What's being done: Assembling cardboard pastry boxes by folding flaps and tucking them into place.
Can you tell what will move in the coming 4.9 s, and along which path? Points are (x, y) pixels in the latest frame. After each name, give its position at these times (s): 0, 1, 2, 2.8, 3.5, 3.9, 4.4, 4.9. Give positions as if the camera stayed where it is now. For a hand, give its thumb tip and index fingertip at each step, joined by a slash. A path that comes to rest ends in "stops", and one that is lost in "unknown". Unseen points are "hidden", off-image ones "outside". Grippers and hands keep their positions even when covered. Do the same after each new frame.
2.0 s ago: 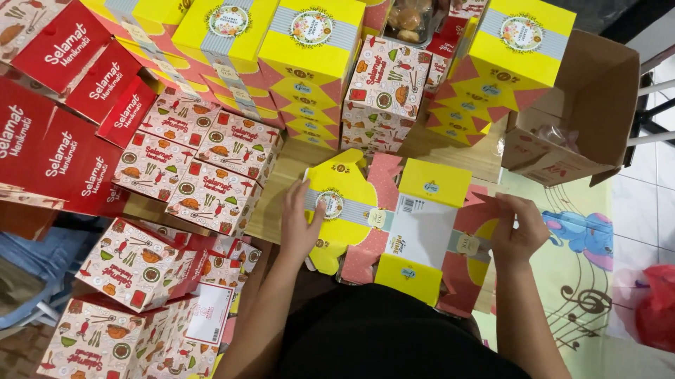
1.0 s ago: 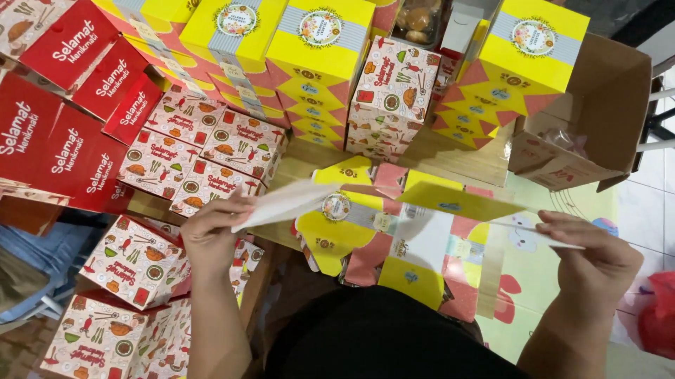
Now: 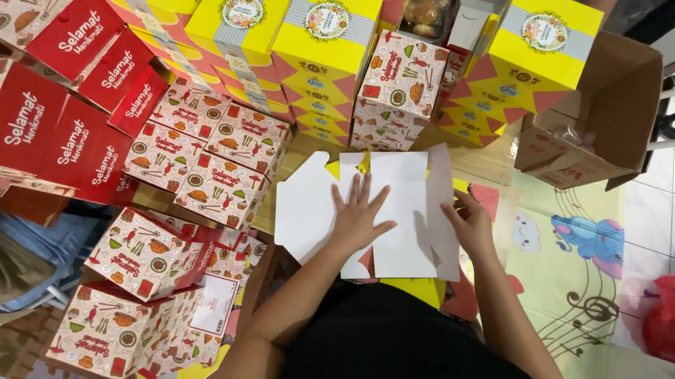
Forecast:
yellow and pink cardboard pastry box: (380, 214) (368, 211) (346, 215) (344, 214) (342, 214) (343, 206) (349, 213) (352, 215)
left hand: (395, 222)/(386, 189) (420, 234)/(414, 196) (319, 204)/(299, 176) (330, 176)/(319, 156) (301, 206)/(287, 187) (293, 196)/(289, 175) (367, 217)/(374, 213) (360, 217)/(359, 193)
right hand: (442, 205)/(453, 192) (433, 197)/(430, 184) (325, 217)/(333, 182) (325, 218)/(332, 182) (330, 219)/(316, 204) (358, 225)/(365, 225) (376, 227)/(381, 214) (363, 233)/(366, 204)

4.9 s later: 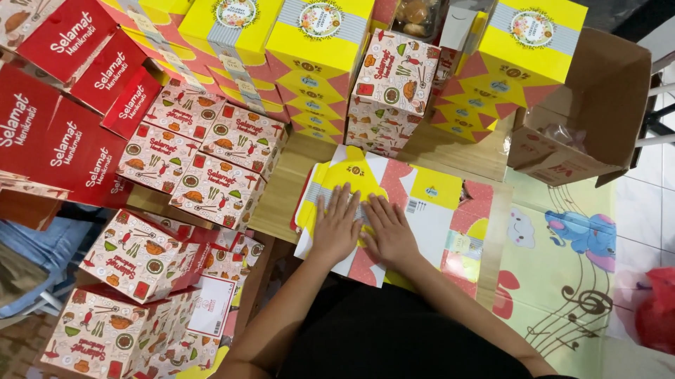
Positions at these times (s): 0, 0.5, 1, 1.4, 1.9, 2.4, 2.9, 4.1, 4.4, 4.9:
yellow and pink cardboard pastry box: (350, 216) (351, 213) (350, 215) (369, 214) (375, 201) (375, 211) (375, 207) (370, 200) stops
left hand: (358, 218)/(357, 194) (361, 202)/(359, 175) (355, 232)/(342, 188) (302, 221)/(309, 201) (276, 221)/(274, 206) (313, 230)/(314, 214) (328, 268)/(338, 240) (332, 272)/(341, 240) (332, 269)/(340, 242) (332, 264)/(341, 242)
right hand: (362, 234)/(365, 205) (360, 234)/(364, 203) (370, 254)/(384, 210) (403, 246)/(447, 204) (445, 229)/(451, 210) (426, 248)/(430, 231) (446, 266)/(438, 251) (404, 245)/(414, 216) (400, 228)/(419, 193) (384, 227)/(391, 202)

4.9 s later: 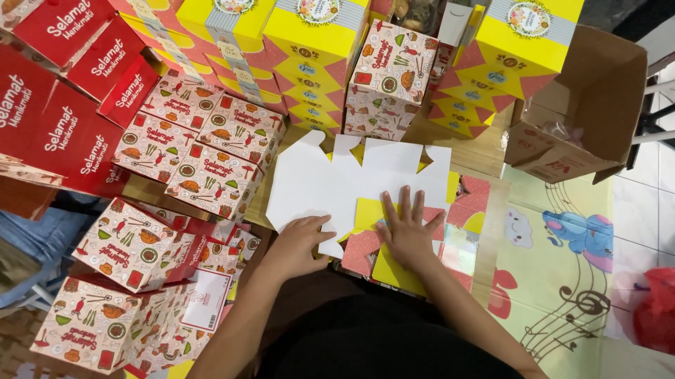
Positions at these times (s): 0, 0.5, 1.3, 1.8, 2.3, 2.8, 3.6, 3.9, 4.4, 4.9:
left hand: (326, 256)/(335, 234) (330, 211)/(330, 187) (376, 185)/(370, 152) (376, 185)/(379, 173) (388, 200)/(391, 177) (395, 198)/(394, 176) (374, 185)/(377, 163) (370, 178)/(343, 150) (347, 182)/(348, 171) (355, 183)/(356, 164)
right hand: (379, 221)/(386, 196) (378, 221)/(385, 196) (383, 221)/(387, 197) (381, 219)/(390, 193) (396, 205)/(390, 190) (422, 183)/(454, 162) (389, 199)/(407, 177) (388, 199)/(406, 176) (389, 198)/(406, 175) (391, 198)/(399, 176)

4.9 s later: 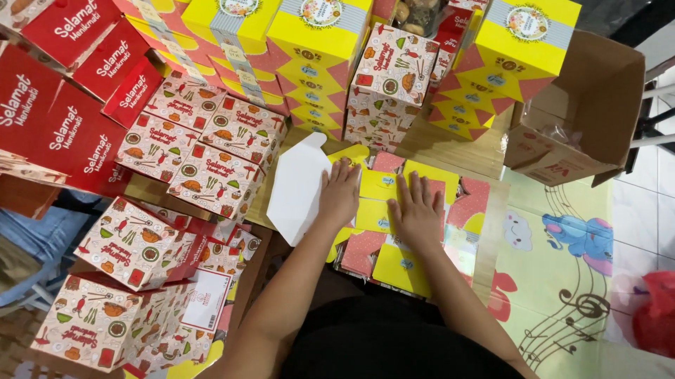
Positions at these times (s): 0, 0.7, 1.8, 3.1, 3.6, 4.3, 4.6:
yellow and pink cardboard pastry box: (361, 195) (365, 199) (359, 197) (357, 194) (347, 180) (309, 167) (308, 170)
left hand: (357, 184)/(358, 165) (310, 166)/(308, 170) (292, 232)/(302, 225) (280, 198)/(279, 192) (275, 193)/(256, 171) (302, 188)/(295, 169) (328, 204)/(336, 178)
right hand: (393, 199)/(400, 177) (393, 199)/(400, 177) (394, 198)/(401, 177) (406, 199)/(416, 175) (421, 236)/(436, 207) (385, 208)/(394, 181) (379, 209)/(364, 209)

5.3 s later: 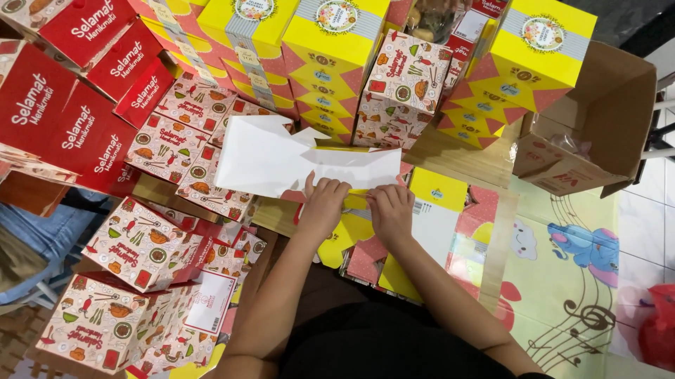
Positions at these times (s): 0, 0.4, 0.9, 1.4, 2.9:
yellow and pink cardboard pastry box: (320, 168) (318, 167) (315, 166) (314, 163) (334, 184)
left hand: (341, 197)/(349, 191) (336, 202)/(354, 185) (305, 202)/(309, 196) (308, 201)/(315, 193) (332, 232)/(338, 229)
right hand: (368, 198)/(366, 195) (353, 199)/(348, 196) (351, 195)/(354, 198) (346, 199)/(355, 200) (405, 195)/(422, 175)

